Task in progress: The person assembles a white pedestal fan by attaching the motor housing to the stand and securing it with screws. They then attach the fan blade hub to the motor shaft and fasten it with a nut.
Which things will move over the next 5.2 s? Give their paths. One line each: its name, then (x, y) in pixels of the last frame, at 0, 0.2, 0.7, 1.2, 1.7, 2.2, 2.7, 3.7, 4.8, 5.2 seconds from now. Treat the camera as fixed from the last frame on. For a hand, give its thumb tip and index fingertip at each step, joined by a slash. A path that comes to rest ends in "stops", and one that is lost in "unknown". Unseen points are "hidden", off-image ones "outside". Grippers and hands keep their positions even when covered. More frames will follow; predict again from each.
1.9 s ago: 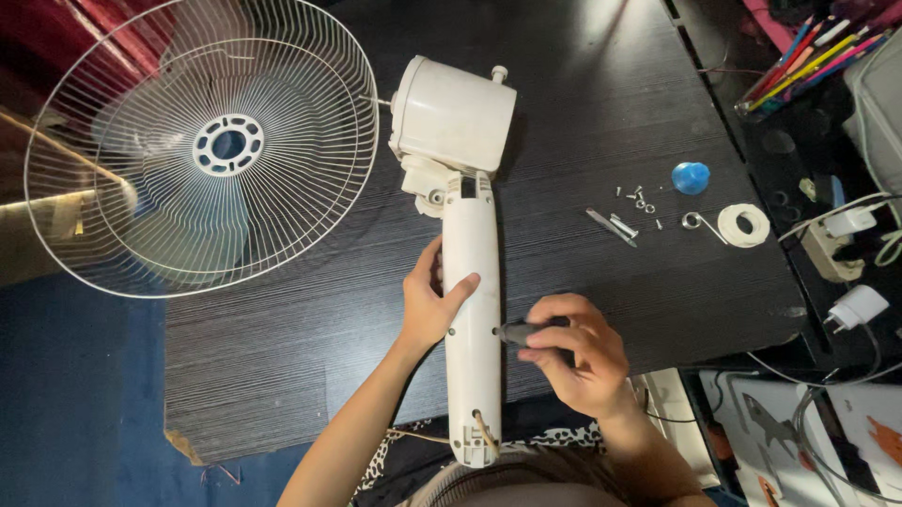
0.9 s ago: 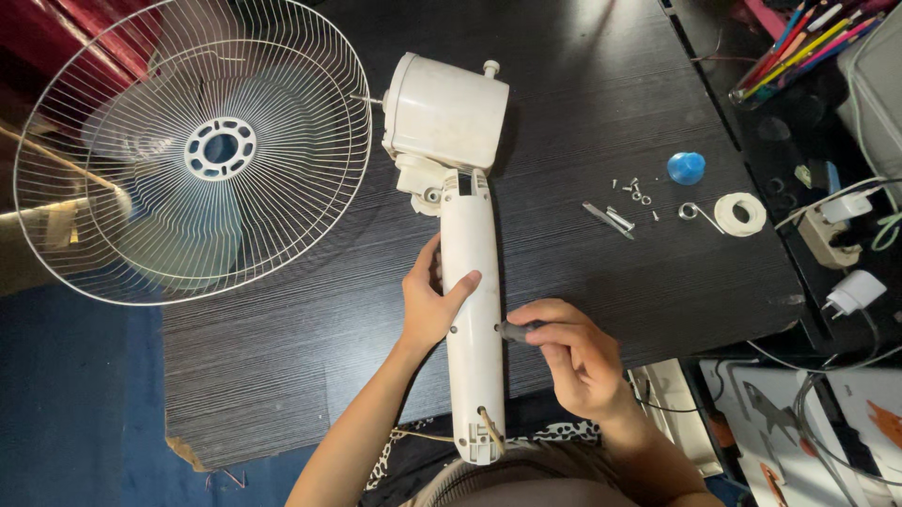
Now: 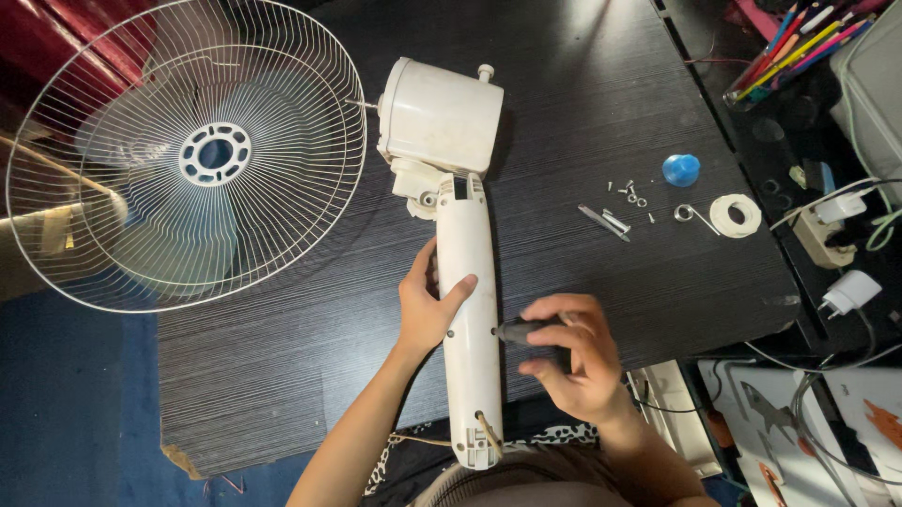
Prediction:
white fan stand column with blue button panel: (469, 320) (468, 320) (468, 320) (468, 321) (469, 321) (469, 321) (469, 321) (468, 321) (465, 309) (461, 303)
black-handled screwdriver: (526, 334) (523, 333) (524, 331) (521, 334) (525, 332) (526, 332) (527, 335) (526, 341) (551, 250) (542, 248)
left hand: (471, 279)/(443, 237) (472, 279)/(444, 237) (471, 280)/(443, 237) (471, 279)/(443, 237) (472, 279)/(444, 238) (472, 280)/(444, 237) (472, 280)/(444, 238) (471, 281)/(443, 239) (471, 270)/(464, 266) (458, 262)/(461, 258)
right hand: (525, 366)/(535, 338) (533, 344)/(533, 331) (539, 336)/(537, 324) (540, 346)/(534, 334) (525, 358)/(532, 335) (535, 346)/(531, 334) (518, 361)/(528, 339) (532, 357)/(533, 352) (554, 263)/(581, 261) (549, 268)/(568, 255)

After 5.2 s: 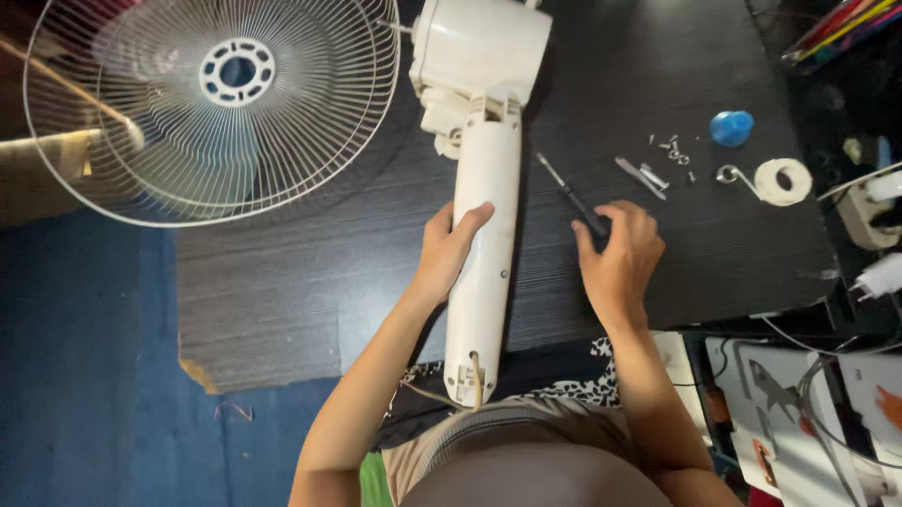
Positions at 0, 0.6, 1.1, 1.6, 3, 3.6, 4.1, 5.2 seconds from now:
white fan stand column with blue button panel: (483, 253) (492, 259) (497, 256) (505, 201) (488, 245) stops
black-handled screwdriver: (575, 201) (579, 192) (579, 192) (579, 192) (579, 192) (593, 207) (626, 238) (525, 270)
left hand: (485, 210)/(487, 208) (521, 268)/(471, 189) (519, 272)/(489, 196) (518, 227)/(479, 153) (491, 230)/(487, 184) (488, 241)/(493, 180) (488, 220)/(491, 182) (481, 206)/(498, 184)
right hand: (579, 225)/(601, 212) (513, 250)/(489, 238) (514, 255)/(489, 246) (607, 231)/(599, 215) (643, 193)/(651, 183) (596, 226)/(610, 217) (662, 262)/(663, 241) (537, 303)/(542, 282)

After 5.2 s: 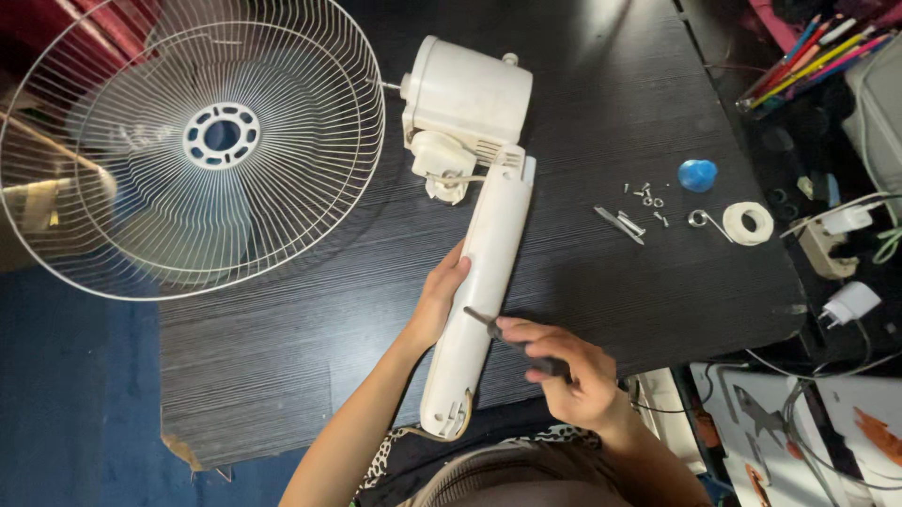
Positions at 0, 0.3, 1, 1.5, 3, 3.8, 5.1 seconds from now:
black-handled screwdriver: (516, 339) (521, 325) (533, 324) (540, 330) (524, 336) (524, 337) (521, 329)
left hand: (467, 259)/(482, 235) (472, 262)/(480, 235) (482, 271)/(480, 237) stops
right hand: (528, 360)/(532, 341) (531, 339)/(535, 319) (532, 342)/(546, 307) (533, 351)/(549, 320) (526, 379)/(532, 353) (531, 372)/(534, 353) (510, 361)/(530, 322)

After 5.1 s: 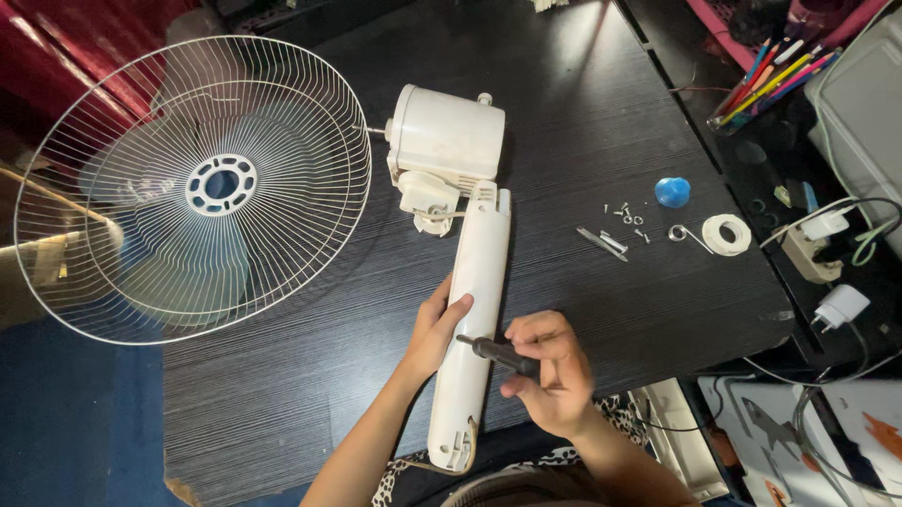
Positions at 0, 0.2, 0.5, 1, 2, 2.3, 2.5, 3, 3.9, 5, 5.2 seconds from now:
black-handled screwdriver: (502, 355) (495, 354) (506, 359) (501, 355) (513, 347) (514, 345) (515, 345) (520, 340) (561, 333) (557, 264) (560, 277)
right hand: (500, 387)/(518, 348) (509, 379)/(506, 361) (507, 387)/(515, 357) (521, 385)/(520, 362) (530, 380)/(541, 351) (545, 367)/(551, 339) (535, 368)/(551, 338) (553, 355)/(561, 334) (616, 355)/(618, 337) (564, 283)/(589, 281) (559, 288)/(581, 277)

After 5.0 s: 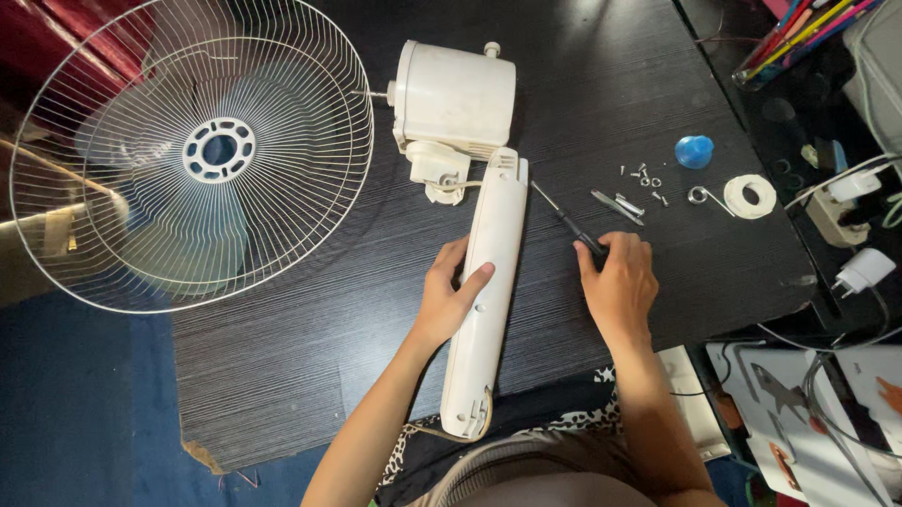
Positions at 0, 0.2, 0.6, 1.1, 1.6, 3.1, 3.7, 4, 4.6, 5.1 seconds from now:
white fan stand column with blue button panel: (488, 293) (487, 291) (499, 280) (498, 298) (497, 290) (472, 297) (441, 301) (433, 298) stops
left hand: (491, 267)/(481, 233) (490, 265)/(480, 230) (473, 254)/(482, 216) (540, 300)/(507, 227) (537, 373)/(462, 285) (474, 372)/(421, 301) (428, 380)/(397, 309) (405, 375)/(372, 316) (397, 374)/(370, 322) (393, 371)/(369, 321)
right hand: (577, 246)/(603, 244) (572, 251)/(595, 239) (534, 281)/(515, 265) (523, 270)/(490, 256) (519, 251)/(470, 257) (489, 273)/(467, 259) (584, 268)/(574, 243) (649, 224)/(644, 198) (645, 194)/(642, 156) (643, 192)/(639, 156)

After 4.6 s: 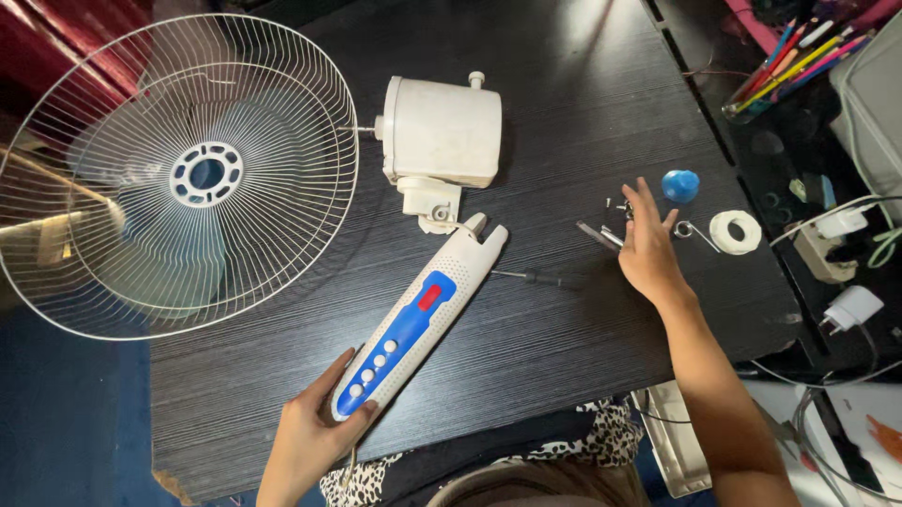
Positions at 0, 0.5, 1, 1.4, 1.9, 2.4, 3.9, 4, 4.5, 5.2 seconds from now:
white fan stand column with blue button panel: (409, 328) (409, 328) (396, 343) (304, 358) (234, 437) stops
white fan motor housing: (441, 134) (441, 134) (441, 134) (441, 134) (441, 134) (444, 137) (493, 329) (486, 348) (473, 397) (487, 371)
black-handled screwdriver: (530, 277) (530, 277) (532, 275) (537, 272) (549, 260) (557, 256) (614, 254) (586, 249) (545, 255) (527, 268)
left hand: (374, 405)/(351, 350) (371, 402)/(349, 349) (373, 421)/(331, 358) (258, 429)/(226, 381) (422, 271)/(374, 220) (425, 127)/(407, 127) (456, 396)/(465, 343) (453, 410)/(462, 362) (425, 434)/(396, 308) (442, 395)/(430, 332)
right hand: (629, 226)/(625, 189) (627, 224)/(623, 189) (548, 289)/(552, 264) (554, 277)/(557, 262) (564, 264)/(565, 251) (575, 260)/(577, 247) (619, 256)/(623, 243) (591, 259)/(594, 248) (556, 265)/(558, 250) (520, 396)/(516, 374)

